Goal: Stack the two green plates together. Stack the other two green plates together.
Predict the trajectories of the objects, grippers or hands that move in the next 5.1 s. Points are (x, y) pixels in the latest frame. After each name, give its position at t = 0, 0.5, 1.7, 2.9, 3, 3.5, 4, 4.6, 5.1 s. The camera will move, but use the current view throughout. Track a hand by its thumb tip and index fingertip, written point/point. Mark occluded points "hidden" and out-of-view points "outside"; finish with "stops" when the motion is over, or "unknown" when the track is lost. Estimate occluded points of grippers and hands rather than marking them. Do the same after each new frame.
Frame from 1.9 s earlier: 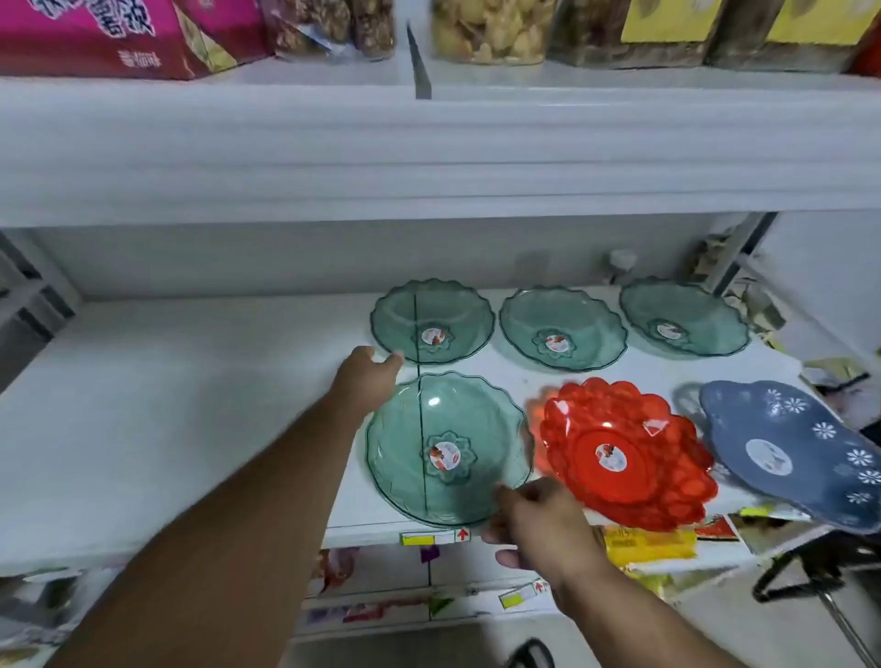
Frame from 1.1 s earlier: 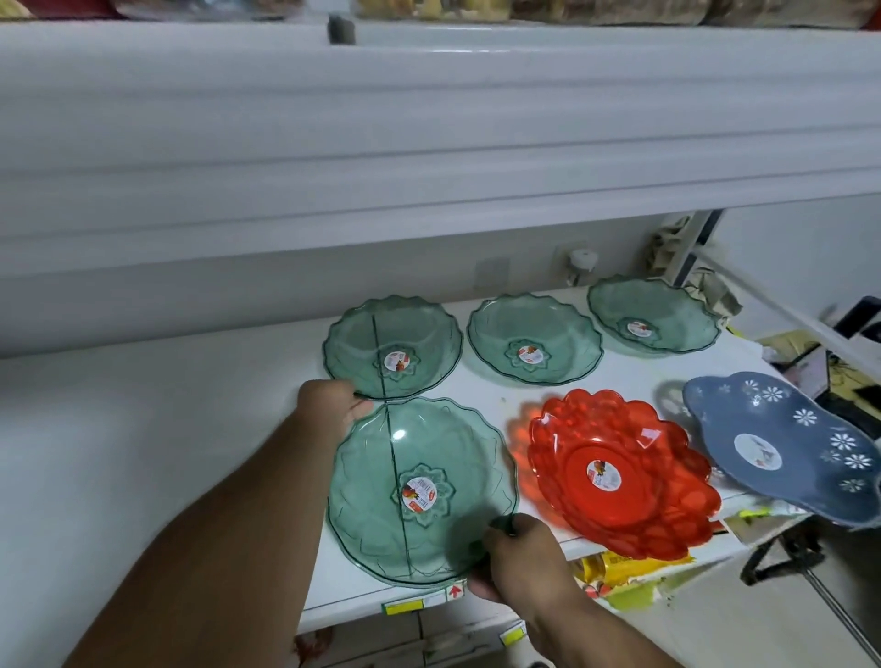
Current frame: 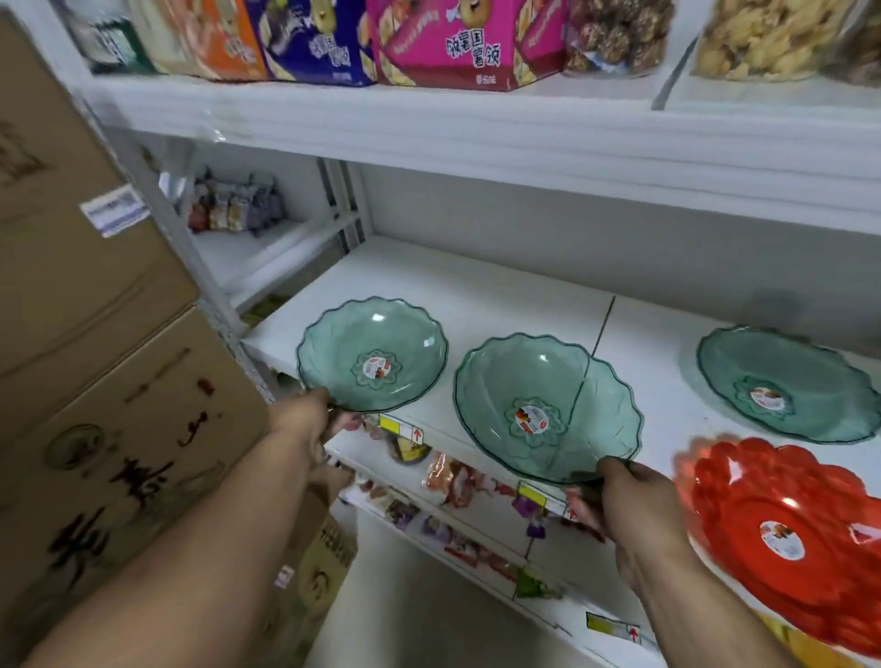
green scalloped plate: (372, 354) (331, 320) (367, 265) (387, 269) (388, 269) (386, 261) stops
green scalloped plate: (546, 409) (511, 351) (465, 266) (392, 267) (391, 266) (387, 258) stops
left hand: (335, 398)/(337, 398) (289, 352)/(291, 347) (339, 282)/(338, 277) (341, 281)/(344, 268) (336, 276)/(339, 269) (370, 293)/(365, 268) (435, 321)/(436, 292) (575, 399)/(583, 357) (805, 493)/(786, 429)
right hand: (602, 469)/(586, 472) (509, 388)/(493, 392) (450, 279)/(439, 281) (391, 267)/(387, 269) (396, 270)/(393, 272) (404, 290)/(426, 274) (464, 338)/(498, 315) (619, 438)/(676, 420) outside

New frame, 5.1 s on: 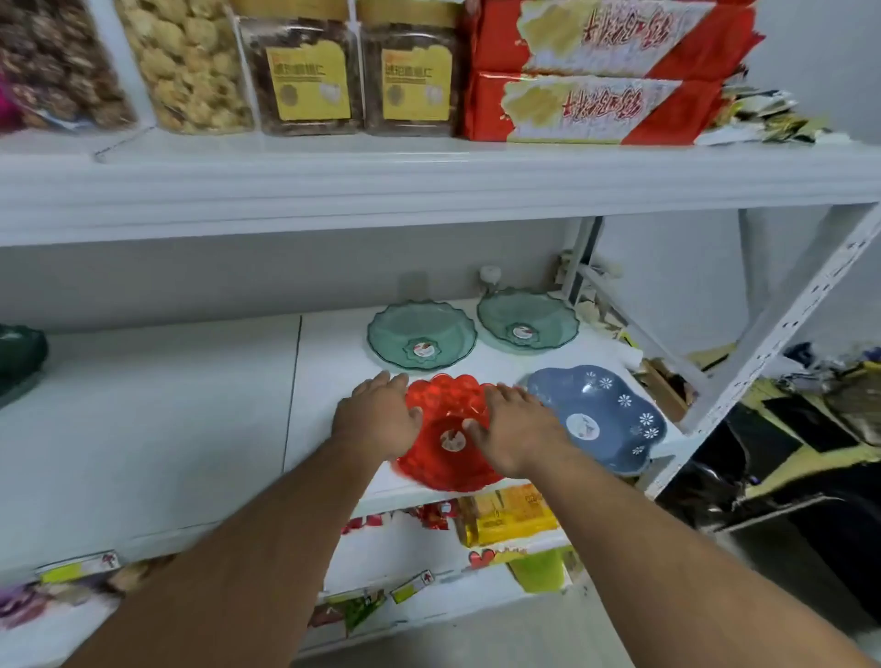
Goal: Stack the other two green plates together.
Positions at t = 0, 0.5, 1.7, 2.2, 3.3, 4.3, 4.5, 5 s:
green scalloped plate: (421, 335) (421, 335) (417, 339) (385, 335) (208, 467) (101, 424) (112, 410) (136, 370)
green scalloped plate: (527, 320) (527, 320) (530, 319) (526, 311) (418, 376) (294, 353) (291, 344) (280, 331)
left hand: (419, 404)/(402, 367) (458, 369)/(442, 343) (406, 370)/(400, 368) (369, 365)/(370, 358) (181, 562)/(177, 552) (55, 487)/(56, 478) (67, 460)/(70, 456) (88, 405)/(94, 400)
right hand: (467, 418)/(489, 382) (514, 374)/(528, 351) (559, 337)/(559, 334) (557, 337)/(556, 333) (467, 401)/(470, 404) (331, 375)/(328, 379) (330, 366)/(324, 369) (307, 356)/(303, 359)

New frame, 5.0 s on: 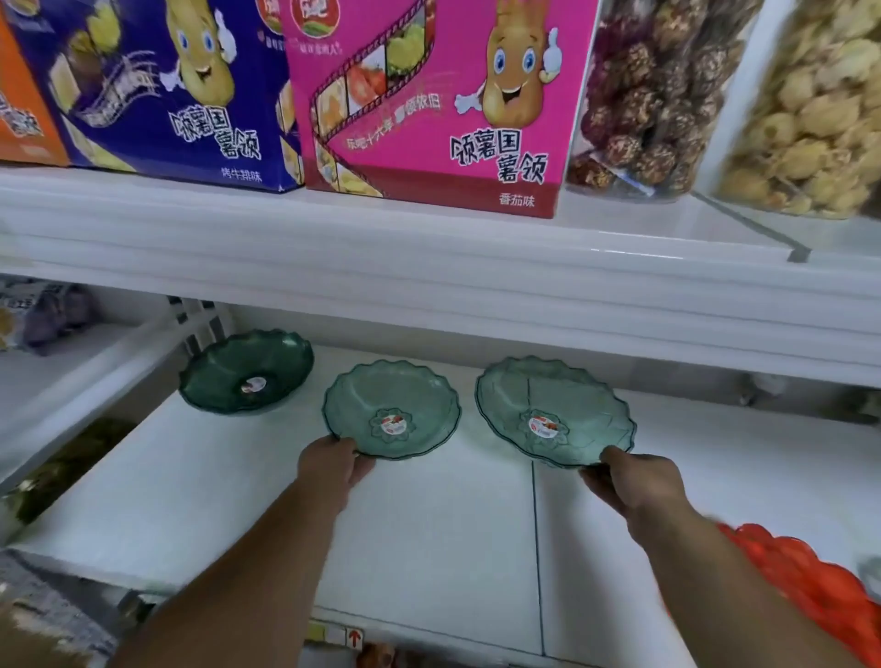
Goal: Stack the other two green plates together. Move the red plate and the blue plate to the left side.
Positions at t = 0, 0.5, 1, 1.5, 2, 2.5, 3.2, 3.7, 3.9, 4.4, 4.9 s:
green scalloped plate: (391, 409) (394, 388) stops
green scalloped plate: (555, 412) (507, 397) (414, 375) (401, 386) stops
red scalloped plate: (805, 585) (805, 585) (805, 585) (805, 585) (805, 585) (805, 585) (805, 585) (805, 585) (805, 585) (758, 619) (756, 635)
left hand: (360, 443)/(360, 436) (364, 419)/(371, 413) (350, 438)/(345, 421) (366, 448)/(362, 426) (490, 473)/(473, 431) (626, 527)/(607, 473) outside/(849, 590) outside outside outside outside
right hand: (604, 461)/(597, 463) (545, 441)/(536, 443) (438, 412)/(437, 406) (447, 431)/(446, 435) (507, 469)/(513, 449) (662, 543)/(674, 493) outside outside outside outside outside

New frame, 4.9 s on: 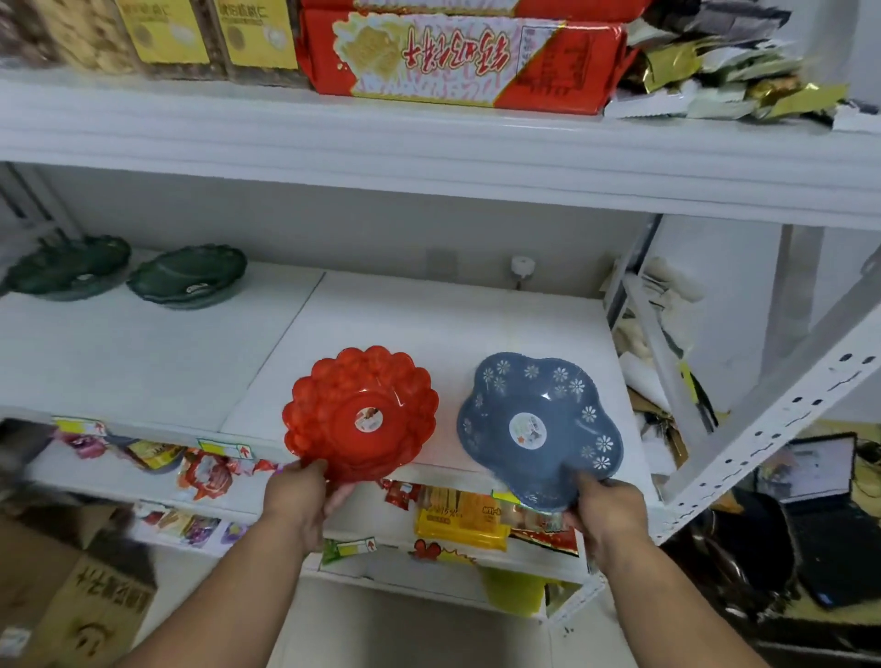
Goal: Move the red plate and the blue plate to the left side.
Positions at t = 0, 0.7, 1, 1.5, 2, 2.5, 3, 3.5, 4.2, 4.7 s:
red scalloped plate: (361, 415) (82, 500) outside outside outside outside outside outside outside outside
blue flower-patterned plate: (538, 428) (354, 413) (277, 418) (203, 396) (175, 369) (137, 366) (114, 366) (115, 364) (110, 367) (73, 360)
left hand: (322, 465)/(332, 458) (2, 611)/(12, 590) outside outside outside outside outside outside outside outside
right hand: (567, 470)/(563, 493) (383, 449)/(383, 479) (266, 468)/(285, 492) (175, 418)/(189, 459) (153, 383)/(157, 407) (103, 377)/(96, 405) (71, 373)/(70, 403) (82, 379)/(69, 399) (84, 385)/(63, 406) (75, 335)/(70, 353)

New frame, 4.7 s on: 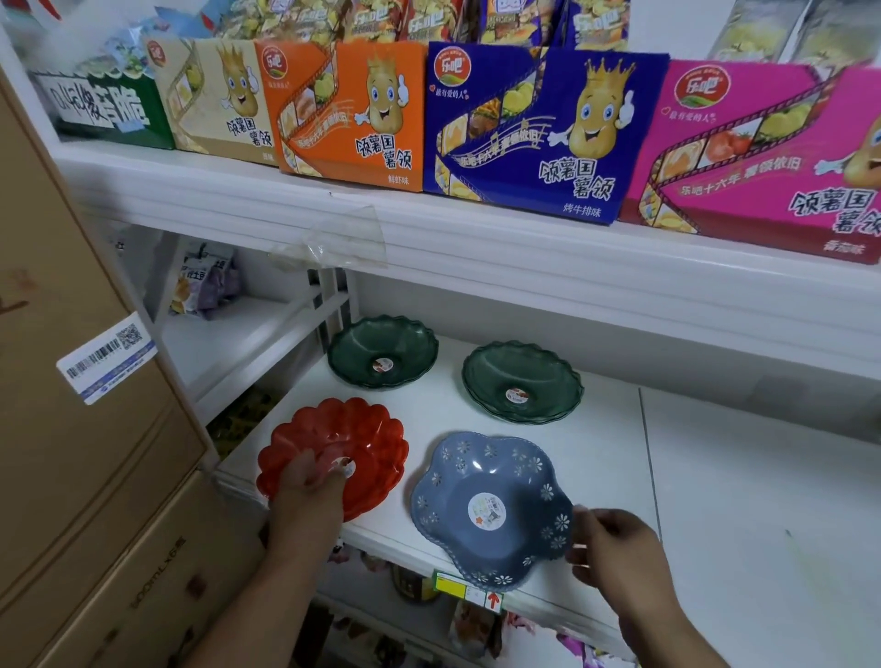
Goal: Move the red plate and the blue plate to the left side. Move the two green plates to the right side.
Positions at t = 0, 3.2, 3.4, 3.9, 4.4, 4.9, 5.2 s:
green scalloped plate: (383, 354) (467, 362) (534, 385) (679, 452) (762, 469) (779, 477) (780, 473)
green scalloped plate: (383, 351) (469, 359) (536, 382) (682, 448) (764, 465) (779, 472) (780, 469)
green scalloped plate: (522, 384) (661, 419) (767, 468) outside outside outside outside
green scalloped plate: (522, 381) (662, 415) (769, 463) outside outside outside outside
blue flower-patterned plate: (491, 508) (477, 490) stops
left hand: (347, 462)/(329, 445) (453, 376)/(448, 380) (518, 414)/(516, 421) (689, 488)/(675, 482) (770, 500)/(772, 490) (820, 514)/(809, 507) (825, 510)/(820, 509)
right hand: (576, 510)/(569, 534) (702, 463)/(695, 473) (826, 528)/(811, 536) outside outside outside outside

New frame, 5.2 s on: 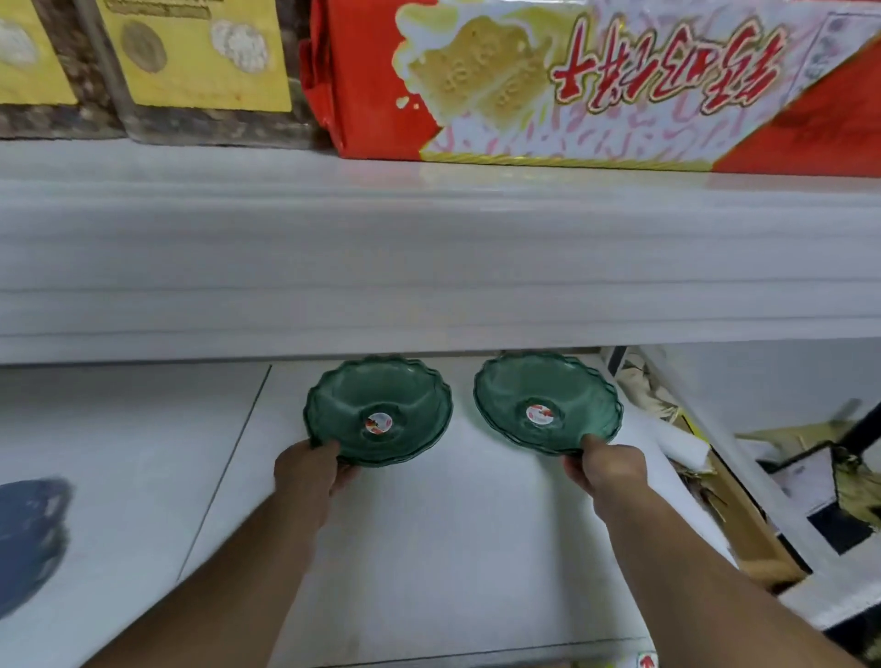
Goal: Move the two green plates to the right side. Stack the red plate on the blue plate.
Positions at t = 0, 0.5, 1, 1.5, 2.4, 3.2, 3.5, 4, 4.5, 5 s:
blue flower-patterned plate: (27, 544) (27, 544) (27, 544) (27, 544) (27, 544) (27, 544) (13, 582) (12, 587) (23, 611) (2, 621)
left hand: (346, 448)/(345, 447) (350, 432)/(355, 431) (332, 470)/(314, 437) (219, 597)/(192, 540) outside outside outside outside outside outside
right hand: (588, 443)/(585, 454) (573, 437)/(567, 452) (487, 478)/(510, 468) (310, 569)/(335, 494) outside outside outside/(37, 556) outside outside outside

